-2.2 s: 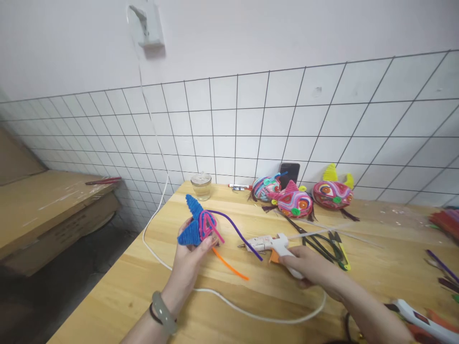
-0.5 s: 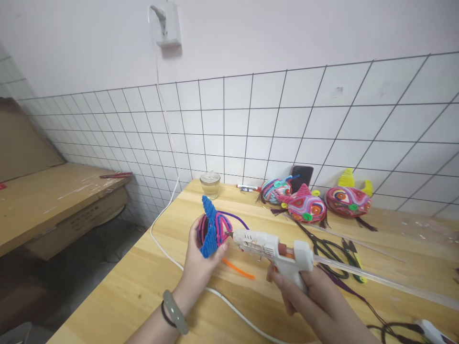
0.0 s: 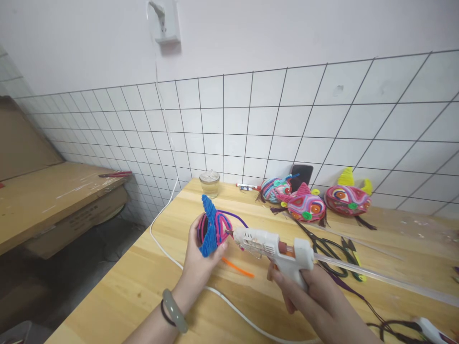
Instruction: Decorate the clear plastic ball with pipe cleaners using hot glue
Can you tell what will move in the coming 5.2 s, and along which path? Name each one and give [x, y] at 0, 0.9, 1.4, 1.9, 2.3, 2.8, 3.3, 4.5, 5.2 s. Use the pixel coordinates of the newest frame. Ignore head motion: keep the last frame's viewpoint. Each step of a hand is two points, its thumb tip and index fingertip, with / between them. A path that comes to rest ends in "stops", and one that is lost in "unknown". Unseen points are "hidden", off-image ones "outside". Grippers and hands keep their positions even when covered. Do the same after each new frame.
plastic ball decorated with pipe cleaners and blue ears: [214, 230] [212, 231] [212, 228] [215, 229] [235, 245] [250, 264] [252, 264] [247, 268] [246, 266]
white hot glue gun with orange trigger: [284, 251] [285, 250] [300, 231] [295, 238] [296, 242] stops
left hand: [224, 238]/[205, 216] [224, 240]/[204, 216] [223, 238]/[204, 216] [225, 240]/[208, 218] [241, 262]/[229, 228] [255, 289]/[248, 242] [258, 293]/[249, 243] [262, 299]/[244, 244] [250, 273]/[238, 246]
right hand: [272, 270]/[293, 308] [272, 269]/[293, 306] [294, 244]/[298, 275] [286, 245]/[297, 259] [290, 258]/[285, 256] [274, 281]/[262, 279] [273, 283]/[261, 280] [266, 279]/[264, 289] [259, 274]/[263, 273]

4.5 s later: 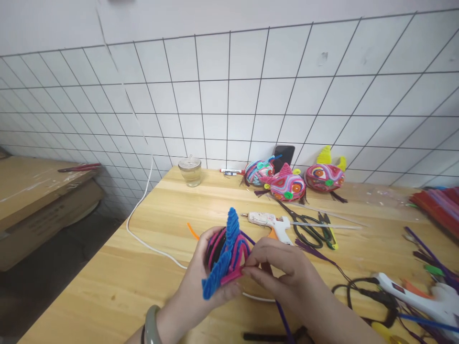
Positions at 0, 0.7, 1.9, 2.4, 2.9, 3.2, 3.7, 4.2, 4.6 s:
plastic ball decorated with pipe cleaners and blue ears: [227, 256] [227, 254] [227, 255] [226, 253] [227, 253] [227, 254] [227, 254] [229, 252] [223, 247]
left hand: [243, 286]/[225, 232] [231, 260]/[219, 234] [224, 258]/[218, 236] [224, 254]/[217, 233] [224, 254]/[219, 235] [224, 256]/[219, 234] [224, 254]/[219, 235] [226, 255]/[223, 235] [218, 248]/[214, 231]
right hand: [246, 265]/[245, 275] [238, 262]/[244, 259] [234, 264]/[243, 260] [239, 253]/[245, 256] [240, 254]/[244, 256] [238, 256]/[243, 255] [234, 258]/[243, 255] [235, 258]/[244, 252] [249, 238]/[249, 241]

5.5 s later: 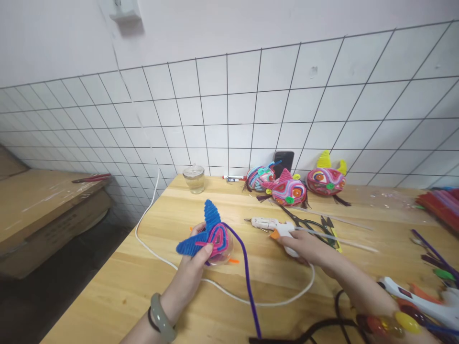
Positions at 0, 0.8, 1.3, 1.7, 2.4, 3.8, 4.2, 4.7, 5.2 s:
plastic ball decorated with pipe cleaners and blue ears: [214, 240] [209, 236] [207, 232] [207, 232] [208, 233] [209, 232] [221, 242] [230, 255] [229, 253]
white hot glue gun with orange trigger: [280, 228] [287, 219] [280, 237] [270, 243] [270, 243] [280, 219] [275, 231] stops
left hand: [208, 241]/[205, 223] [207, 237]/[204, 221] [204, 233]/[201, 217] [205, 234]/[200, 215] [206, 235]/[200, 212] [205, 234]/[200, 213] [218, 244]/[212, 224] [239, 274]/[229, 236] [240, 261]/[230, 238]
right hand: [276, 239]/[286, 249] [278, 236]/[295, 283] [277, 260]/[292, 297] [265, 264]/[268, 280] [265, 266]/[267, 280] [271, 227]/[281, 239] [270, 240]/[276, 248] [240, 266]/[234, 270] [246, 254]/[247, 265]

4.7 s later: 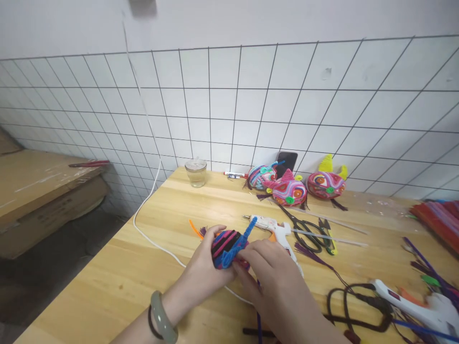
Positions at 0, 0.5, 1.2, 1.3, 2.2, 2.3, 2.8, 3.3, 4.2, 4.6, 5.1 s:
left hand: [237, 267]/[229, 230] [240, 255]/[231, 232] [242, 260]/[231, 231] [241, 256]/[230, 230] [238, 253]/[239, 238] [238, 252]/[240, 237] [238, 251]/[237, 237] [239, 251]/[240, 240] [231, 244]/[238, 238] [238, 253]/[241, 242] [239, 251]/[239, 238]
right hand: [240, 259]/[233, 263] [247, 248]/[246, 259] [246, 249]/[245, 256] [245, 251]/[244, 261] [244, 255]/[241, 266] [243, 254]/[241, 264] [243, 251]/[242, 260] [244, 251]/[242, 260] [241, 250]/[244, 256] [242, 250]/[242, 260] [241, 252]/[242, 261]

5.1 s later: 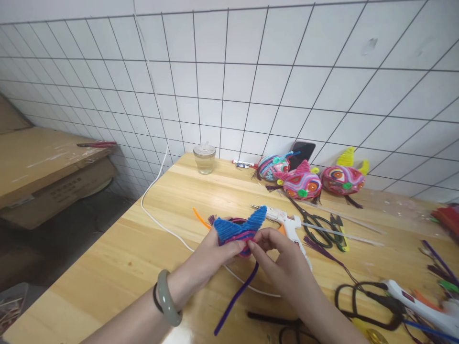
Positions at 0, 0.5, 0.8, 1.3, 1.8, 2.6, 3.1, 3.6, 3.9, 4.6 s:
plastic ball decorated with pipe cleaners and blue ears: [237, 236] [240, 235] [240, 235] [239, 233] [250, 238] [248, 254] [244, 252] stops
left hand: [250, 240]/[250, 227] [248, 240]/[248, 226] [251, 240]/[249, 224] [249, 237]/[247, 225] [247, 259]/[241, 226] [262, 273]/[240, 220] [256, 258]/[245, 226] [262, 266]/[252, 227] [259, 262]/[255, 236] [254, 259]/[250, 230]
right hand: [251, 241]/[252, 250] [257, 243]/[255, 248] [256, 242]/[255, 250] [258, 242]/[250, 235] [268, 232]/[261, 226] [261, 244]/[251, 236] [262, 259]/[251, 251] [259, 256]/[250, 263] [256, 254]/[249, 263] [256, 251]/[248, 259]

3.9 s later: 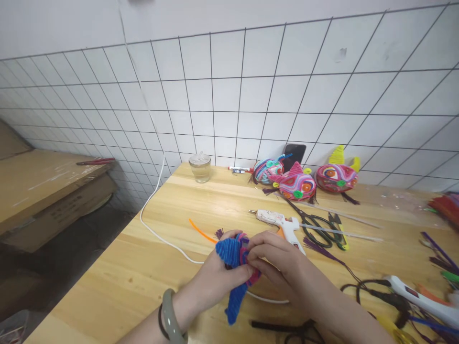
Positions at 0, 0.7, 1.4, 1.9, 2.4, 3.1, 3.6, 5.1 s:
plastic ball decorated with pipe cleaners and blue ears: [240, 259] [240, 259] [238, 254] [237, 251] [237, 251] [237, 249] [237, 248] [203, 221]
white hot glue gun with orange trigger: [285, 223] [285, 223] [285, 223] [285, 223] [285, 223] [285, 223] [285, 223] [284, 211]
left hand: [257, 268]/[252, 242] [251, 265]/[247, 236] [247, 250]/[246, 242] [243, 246]/[243, 241] [243, 244]/[247, 240] [243, 246]/[250, 244] [244, 246]/[247, 246] [204, 213]/[205, 213]
right hand: [253, 260]/[247, 269] [253, 257]/[246, 266] [250, 255]/[246, 235] [247, 256]/[241, 234] [246, 256]/[242, 235] [247, 257]/[243, 235] [245, 257]/[240, 236] [282, 222]/[284, 228]

